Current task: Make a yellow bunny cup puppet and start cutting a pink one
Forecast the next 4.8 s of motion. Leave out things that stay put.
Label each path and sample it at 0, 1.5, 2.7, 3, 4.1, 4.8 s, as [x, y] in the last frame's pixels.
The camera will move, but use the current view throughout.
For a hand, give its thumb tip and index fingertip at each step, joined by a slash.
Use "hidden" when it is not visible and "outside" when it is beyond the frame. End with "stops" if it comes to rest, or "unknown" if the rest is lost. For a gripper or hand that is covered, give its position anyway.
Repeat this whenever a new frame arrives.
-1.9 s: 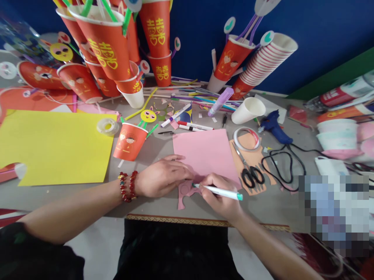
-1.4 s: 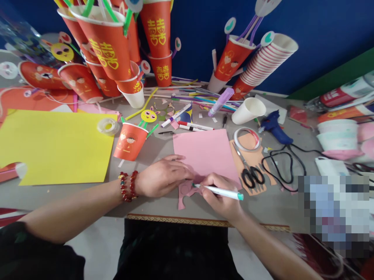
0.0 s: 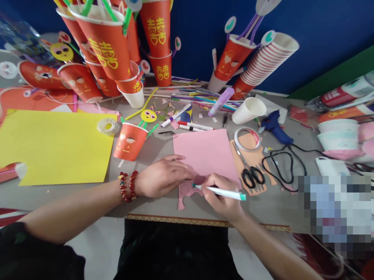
white marker with green end: [223, 192] [230, 190] [256, 185] [260, 185] [249, 260] [201, 108]
green marker cap: hidden hidden hidden [184, 170] [180, 225] hidden
left hand: [181, 180]/[197, 181] [181, 180]/[197, 181] [183, 163]/[187, 159] [193, 175]/[201, 157] [212, 222]/[215, 205] [184, 120]/[181, 124]
right hand: [205, 185]/[208, 193] [209, 182]/[211, 190] [225, 174]/[222, 175] [228, 171]/[217, 173] [213, 218]/[200, 211] [263, 175]/[239, 161]

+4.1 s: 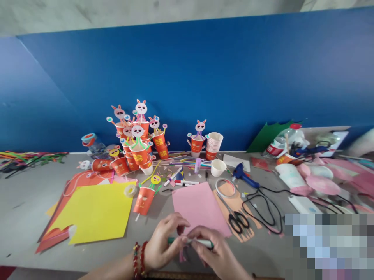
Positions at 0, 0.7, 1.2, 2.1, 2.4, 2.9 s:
white marker with green end: [196, 243] [182, 173] [176, 173] [176, 173] [176, 173] hidden
pink paper sheet with drawn hearts: [198, 208] [198, 208] [198, 208] [199, 215] [198, 199] [194, 189]
black-handled scissors: [235, 217] [235, 217] [233, 217] [234, 217] [243, 216] hidden
left hand: [186, 236]/[191, 229] [176, 180]/[175, 183] [181, 206]/[184, 199] [181, 193]/[184, 195] [175, 187]/[176, 188] [171, 185]/[171, 185]
right hand: [190, 239]/[188, 242] [219, 209]/[213, 204] [241, 230]/[241, 227] [238, 221]/[239, 221] [245, 220]/[246, 220] unknown

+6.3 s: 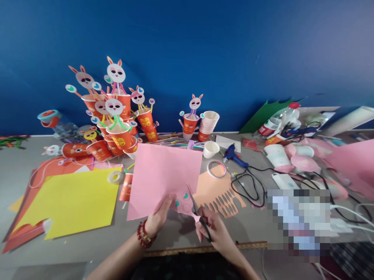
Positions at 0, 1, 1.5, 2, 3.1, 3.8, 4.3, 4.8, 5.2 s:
pink paper sheet with drawn hearts: [164, 179] hidden hidden [171, 176] [176, 169] [180, 169] [183, 169] [186, 171] [188, 172]
black-handled scissors: [198, 213] [200, 216] [201, 216] [203, 219] [206, 220] [207, 220] [207, 221] stops
right hand: [194, 221]/[201, 224] [195, 225]/[206, 227] [198, 226]/[210, 229] [201, 229]/[214, 230] [204, 231]/[216, 228] [204, 232]/[217, 229] [206, 234]/[219, 229] stops

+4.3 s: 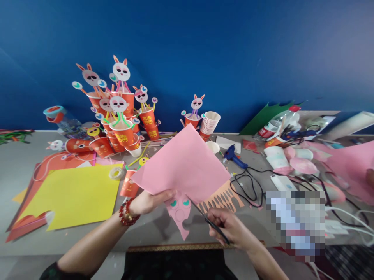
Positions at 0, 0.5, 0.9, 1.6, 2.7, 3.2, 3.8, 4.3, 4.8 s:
pink paper sheet with drawn hearts: [183, 166] [186, 168] [188, 170] [192, 171] [189, 184] [190, 186] [190, 182] [187, 182] [184, 182]
black-handled scissors: [206, 218] [206, 219] [207, 220] [208, 220] [200, 219] [198, 218] [200, 222] [207, 225] [203, 219]
left hand: [175, 192]/[173, 195] [177, 190]/[176, 191] [175, 191]/[178, 187] [177, 193]/[180, 190] [179, 193]/[177, 192] [183, 200]/[181, 193] [173, 185]/[172, 192] [171, 186]/[170, 193] [170, 189]/[171, 193]
right hand: [204, 230]/[217, 226] [204, 232]/[218, 226] [205, 233]/[219, 227] [205, 234]/[220, 227] [204, 229]/[198, 231] [201, 229]/[196, 231] [198, 225]/[201, 232] [211, 236]/[216, 240] [205, 221]/[207, 233]

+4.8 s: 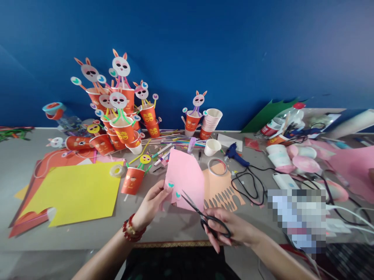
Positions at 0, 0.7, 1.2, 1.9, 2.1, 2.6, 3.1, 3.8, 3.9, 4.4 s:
pink paper sheet with drawn hearts: [185, 180] [187, 187] [189, 189] [189, 188] [189, 188] [189, 188] [192, 191] [200, 190] [201, 190] [205, 189]
black-handled scissors: [204, 217] [196, 221] [196, 222] [195, 221] [195, 220] [196, 220] [196, 221] [199, 223] stops
left hand: [171, 187]/[172, 190] [167, 196]/[169, 198] [168, 198]/[169, 201] [169, 197]/[169, 203] [169, 197]/[170, 202] [169, 197]/[169, 203] [171, 197]/[169, 203] [173, 196]/[171, 203] stops
right hand: [207, 219]/[208, 231] [200, 227]/[198, 237] [200, 229]/[200, 236] [199, 231]/[200, 235] [199, 231]/[200, 235] [199, 230]/[201, 235] [200, 232]/[203, 236] [200, 236]/[208, 235] [200, 237]/[208, 235] [202, 238]/[210, 233]

